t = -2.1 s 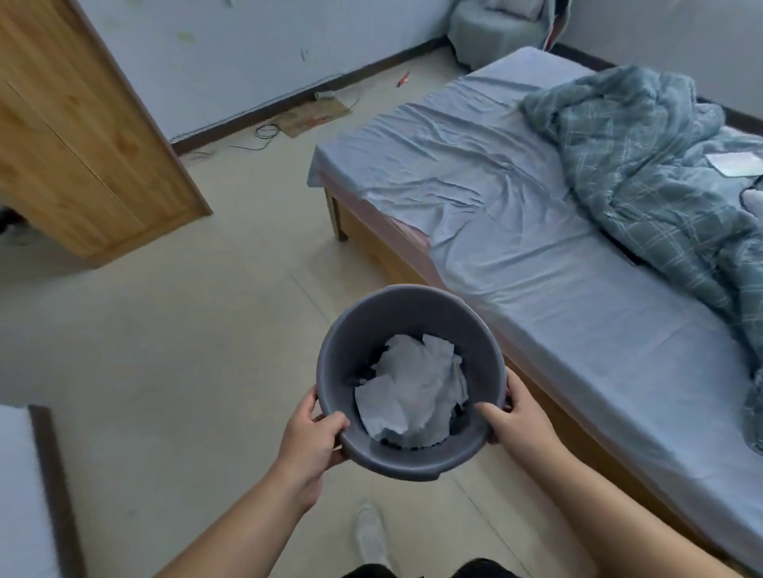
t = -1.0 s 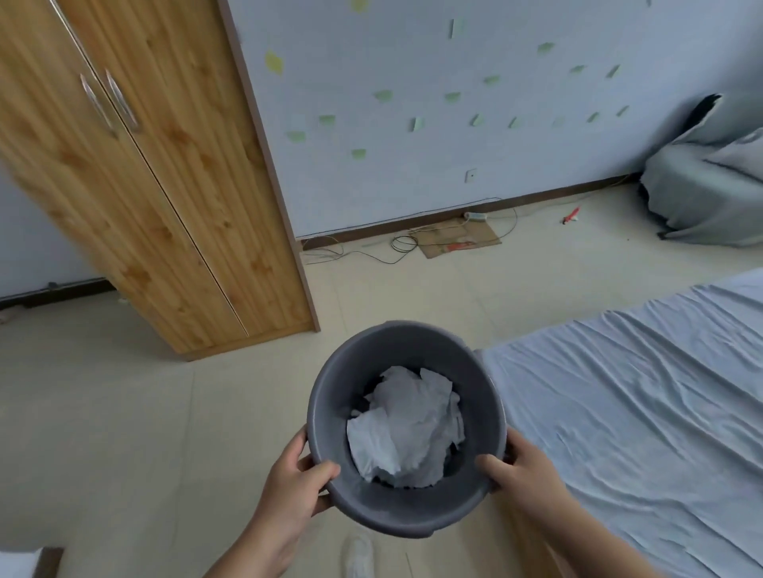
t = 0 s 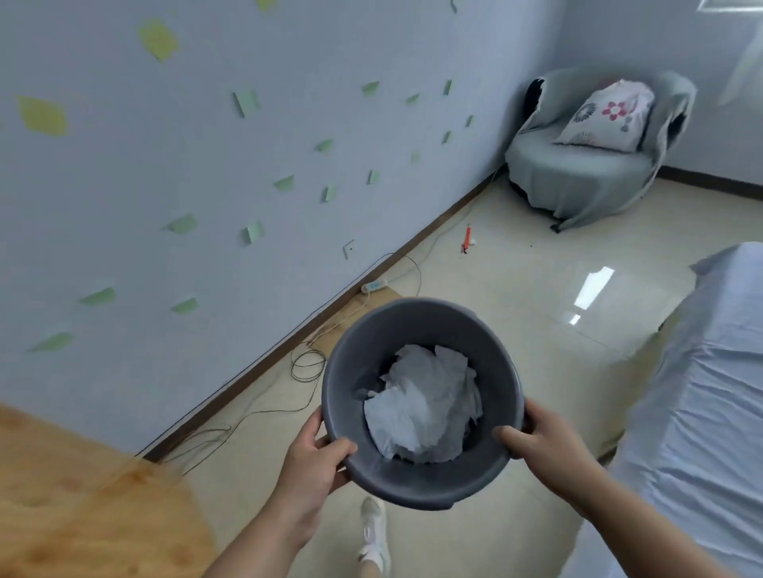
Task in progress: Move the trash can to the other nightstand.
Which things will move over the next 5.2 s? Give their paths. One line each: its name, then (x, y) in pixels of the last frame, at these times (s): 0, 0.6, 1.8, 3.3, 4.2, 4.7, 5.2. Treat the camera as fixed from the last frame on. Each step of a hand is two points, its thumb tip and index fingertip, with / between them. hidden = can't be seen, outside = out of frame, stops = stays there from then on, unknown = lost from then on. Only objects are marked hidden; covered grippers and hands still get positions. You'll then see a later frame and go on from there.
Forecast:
gray round trash can: (423, 403) (529, 252) (666, 118) outside outside outside outside
left hand: (354, 456)/(350, 411) (469, 260)/(479, 234) (615, 124)/(629, 119) outside outside outside outside
right hand: (498, 435)/(488, 418) (562, 291)/(565, 282) (687, 125)/(689, 128) outside outside outside outside

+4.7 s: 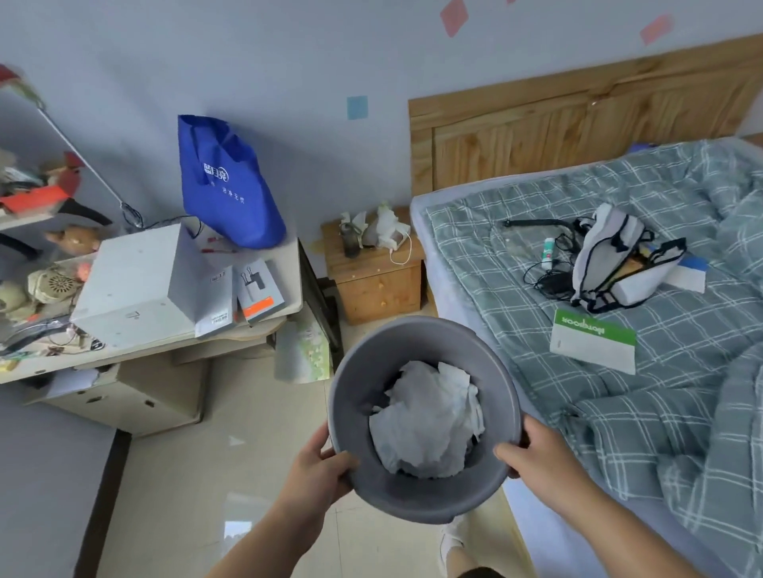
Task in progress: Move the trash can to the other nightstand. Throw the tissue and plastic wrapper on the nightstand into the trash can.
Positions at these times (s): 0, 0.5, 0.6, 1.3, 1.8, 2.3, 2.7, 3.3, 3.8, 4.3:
gray round trash can: (426, 420) (398, 280) (392, 271) (380, 275) (383, 319) stops
clear plastic wrapper: (385, 236) (385, 236) (385, 236) (385, 236) (385, 236) (385, 236) (385, 236) (385, 236) (378, 247) (377, 269)
left hand: (357, 472)/(357, 422) (355, 316)/(353, 289) (351, 307)/(350, 282) (353, 304)/(351, 290) (364, 341)/(360, 327) (365, 336)/(353, 330) (356, 298)/(357, 292) (379, 236)/(369, 243) (372, 245)/(374, 245) (368, 267)/(370, 264)
right hand: (501, 457)/(495, 448) (454, 285)/(446, 277) (443, 273)/(435, 267) (415, 277)/(410, 271) (412, 321)/(407, 318) (407, 331)/(412, 332) (399, 280)/(403, 286) (391, 214)/(398, 213) (391, 213)/(396, 214) (387, 220)/(388, 216)

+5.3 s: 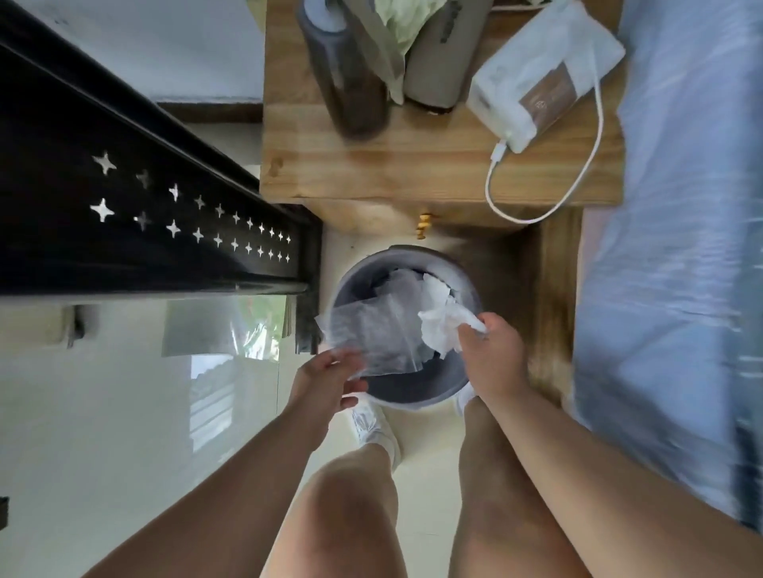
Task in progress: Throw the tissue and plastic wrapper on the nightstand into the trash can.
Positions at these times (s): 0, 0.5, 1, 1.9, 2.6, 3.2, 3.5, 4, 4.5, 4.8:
clear plastic wrapper: (373, 335) (385, 316) stops
flat white tissue: (446, 324) (421, 305) (421, 305) (421, 305) (421, 305) hidden hidden hidden hidden hidden
small pale green crumpled tissue: outside outside outside outside outside (347, 313) (378, 337) hidden hidden hidden
pale green crumpled tissue: (405, 21) (405, 21) (405, 21) (383, 69) (484, 63) (446, 321) (439, 335) (426, 337) stops
left hand: (364, 358)/(363, 350) (374, 362)/(368, 355) (283, 133)/(289, 122) outside (248, 11)/outside (355, 341)/(366, 343) (380, 364)/(384, 361) (351, 282)/(363, 279) outside outside
right hand: (465, 325)/(463, 331) (470, 327)/(458, 324) (531, 10)/outside (405, 63)/(391, 4) outside (460, 310)/(467, 294) (442, 335)/(449, 311) (467, 266)/(463, 252) outside outside

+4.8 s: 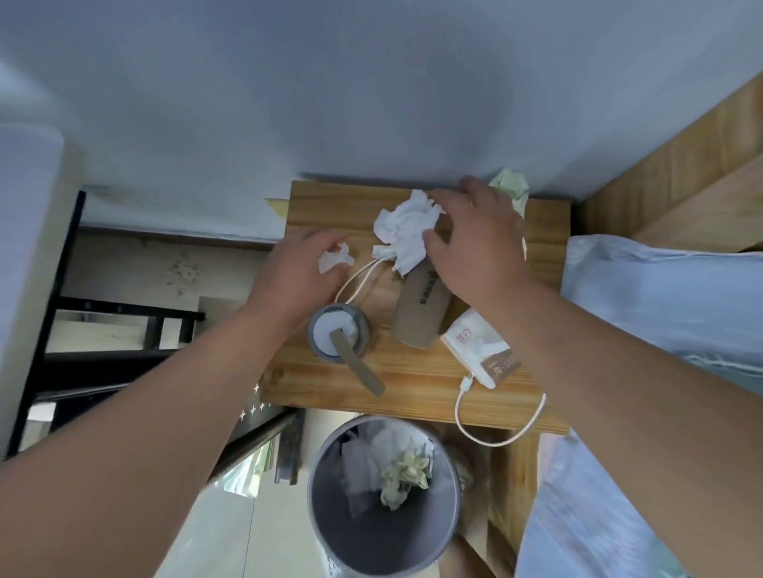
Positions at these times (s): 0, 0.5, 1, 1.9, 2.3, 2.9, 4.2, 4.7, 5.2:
small white tissue scrap: (335, 257) (347, 260) (358, 263) (322, 242) (262, 347) (347, 572) (396, 534) stops
white crumpled tissue: (404, 226) (404, 226) (387, 221) (341, 171) (221, 207) (340, 485) (361, 457) stops
large pale green crumpled tissue: (510, 188) (499, 199) (503, 203) (522, 181) (587, 221) (442, 505) hidden hidden hidden
twisted white tissue strip: hidden hidden (401, 226) (401, 226) (401, 226) (401, 226) (401, 226) (401, 226) (386, 228)
left hand: (345, 262)/(346, 229) (364, 245)/(397, 197) (365, 226)/(372, 227) (329, 197)/(330, 190) (234, 258)/(238, 248) (343, 525)/(341, 510) (257, 389)/(282, 402) (371, 225)/(382, 204) (378, 234)/(387, 228)
right hand: (431, 227)/(440, 192) (504, 214)/(502, 194) (504, 214)/(502, 201) (533, 202)/(532, 178) (612, 264)/(606, 218) (451, 542)/(450, 510) (499, 421)/(496, 407) (500, 249)/(514, 213) (477, 253)/(482, 224)

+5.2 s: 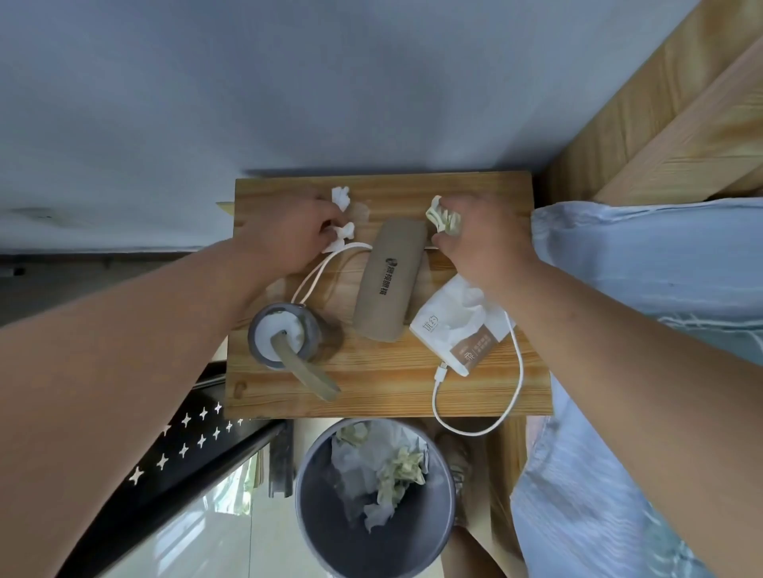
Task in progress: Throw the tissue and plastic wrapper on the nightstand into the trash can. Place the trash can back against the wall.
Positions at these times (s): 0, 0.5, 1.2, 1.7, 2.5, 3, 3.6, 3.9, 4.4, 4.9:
gray round trash can: (374, 498) (374, 498) (374, 498) (374, 498) (378, 502) outside hidden hidden hidden hidden
twisted white tissue strip: (341, 219) (209, 235) (301, 499) (340, 500) stops
pale green tissue wad: (444, 217) (479, 201) (430, 513) (385, 548) stops
left hand: (332, 226)/(342, 219) (205, 244)/(206, 241) (294, 510)/(291, 497) (345, 524)/(334, 498) (303, 524)/(307, 509) outside unknown
right hand: (437, 235)/(440, 204) (472, 221)/(471, 179) (423, 532)/(420, 482) (386, 541)/(413, 471) (446, 519)/(439, 496) outside unknown

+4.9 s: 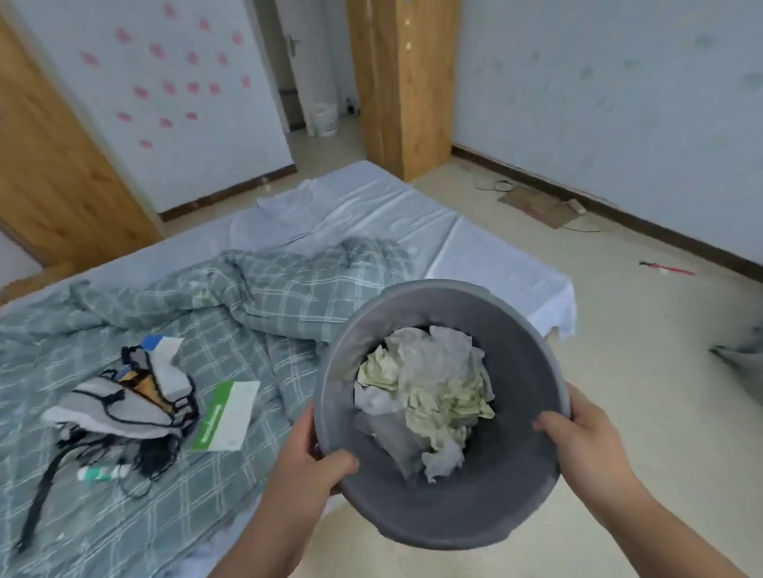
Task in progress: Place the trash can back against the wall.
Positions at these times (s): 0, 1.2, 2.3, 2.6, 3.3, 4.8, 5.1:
gray round trash can: (442, 414) outside (656, 106) (610, 89) (513, 80) (342, 72) (322, 70)
left hand: (354, 467)/(348, 400) (754, 220)/outside (623, 124)/(620, 113) (583, 107)/(579, 97) (504, 96)/(494, 93) (336, 82)/(331, 79) (313, 78)/(310, 75)
right hand: (544, 428)/(519, 400) outside (690, 110)/(678, 111) (638, 92)/(629, 90) (528, 76)/(521, 79) (354, 70)/(351, 73) (336, 73)/(332, 72)

